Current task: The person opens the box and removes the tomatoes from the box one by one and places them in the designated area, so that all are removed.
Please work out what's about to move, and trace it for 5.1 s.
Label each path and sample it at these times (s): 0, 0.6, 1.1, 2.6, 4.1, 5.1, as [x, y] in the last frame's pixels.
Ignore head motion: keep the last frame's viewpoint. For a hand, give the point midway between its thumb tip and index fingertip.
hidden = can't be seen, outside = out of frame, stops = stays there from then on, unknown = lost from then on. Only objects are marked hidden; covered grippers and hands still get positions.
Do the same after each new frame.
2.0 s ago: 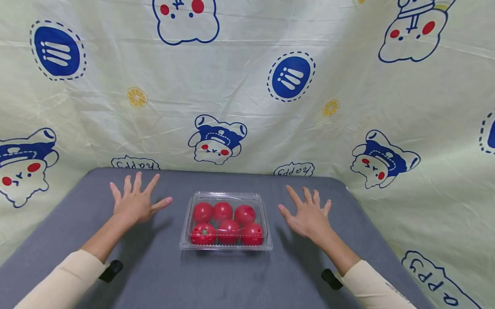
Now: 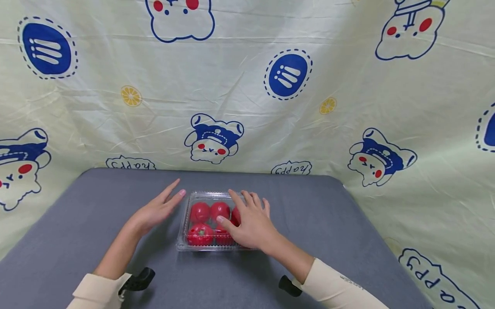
left hand: [194, 186] [190, 194] [191, 202] [193, 207] stops
right hand: [233, 205] [216, 214] [204, 220] [202, 227] [199, 229] [198, 230]

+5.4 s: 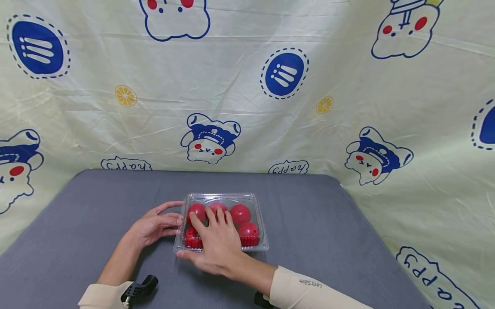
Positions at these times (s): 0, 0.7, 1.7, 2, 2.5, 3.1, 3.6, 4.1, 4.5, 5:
right hand: [194, 230] [195, 231] [195, 233] [196, 232] [196, 231] [197, 230] [204, 230] [226, 230] [241, 231] [243, 231]

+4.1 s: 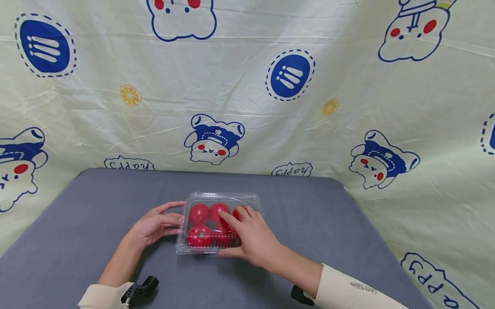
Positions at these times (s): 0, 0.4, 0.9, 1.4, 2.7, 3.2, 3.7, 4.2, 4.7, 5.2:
right hand: [229, 232] [244, 233] [247, 233] [252, 233] [265, 232] [264, 233] [264, 233] [265, 232] [264, 234] [270, 228]

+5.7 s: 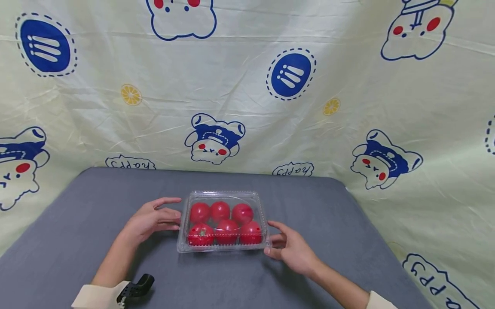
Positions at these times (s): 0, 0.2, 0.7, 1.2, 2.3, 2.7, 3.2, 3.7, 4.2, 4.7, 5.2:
left hand: [189, 205] [192, 197] [263, 219] [279, 234] [275, 233] [274, 233] [272, 234] [272, 234] [272, 232] [271, 232] [269, 235]
right hand: [274, 235] [275, 235] [277, 229] [276, 224] [272, 209] [272, 210] stops

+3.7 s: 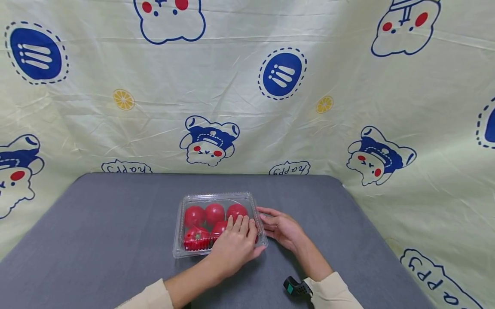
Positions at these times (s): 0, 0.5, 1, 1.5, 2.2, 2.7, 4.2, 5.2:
right hand: [267, 211] [267, 211] [266, 211] [266, 213] [267, 219] [267, 223] stops

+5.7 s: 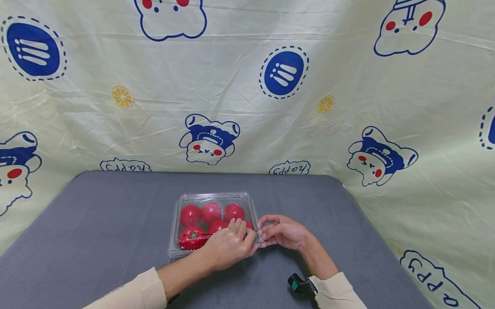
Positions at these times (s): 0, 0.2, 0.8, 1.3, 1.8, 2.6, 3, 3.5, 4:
left hand: [262, 238] [262, 237] [262, 236] [257, 229] [259, 230] [262, 230] [256, 219] [242, 213] [211, 184]
right hand: [269, 229] [269, 229] [269, 229] [265, 236] [267, 236] [269, 236] [270, 235] [269, 222] [267, 219]

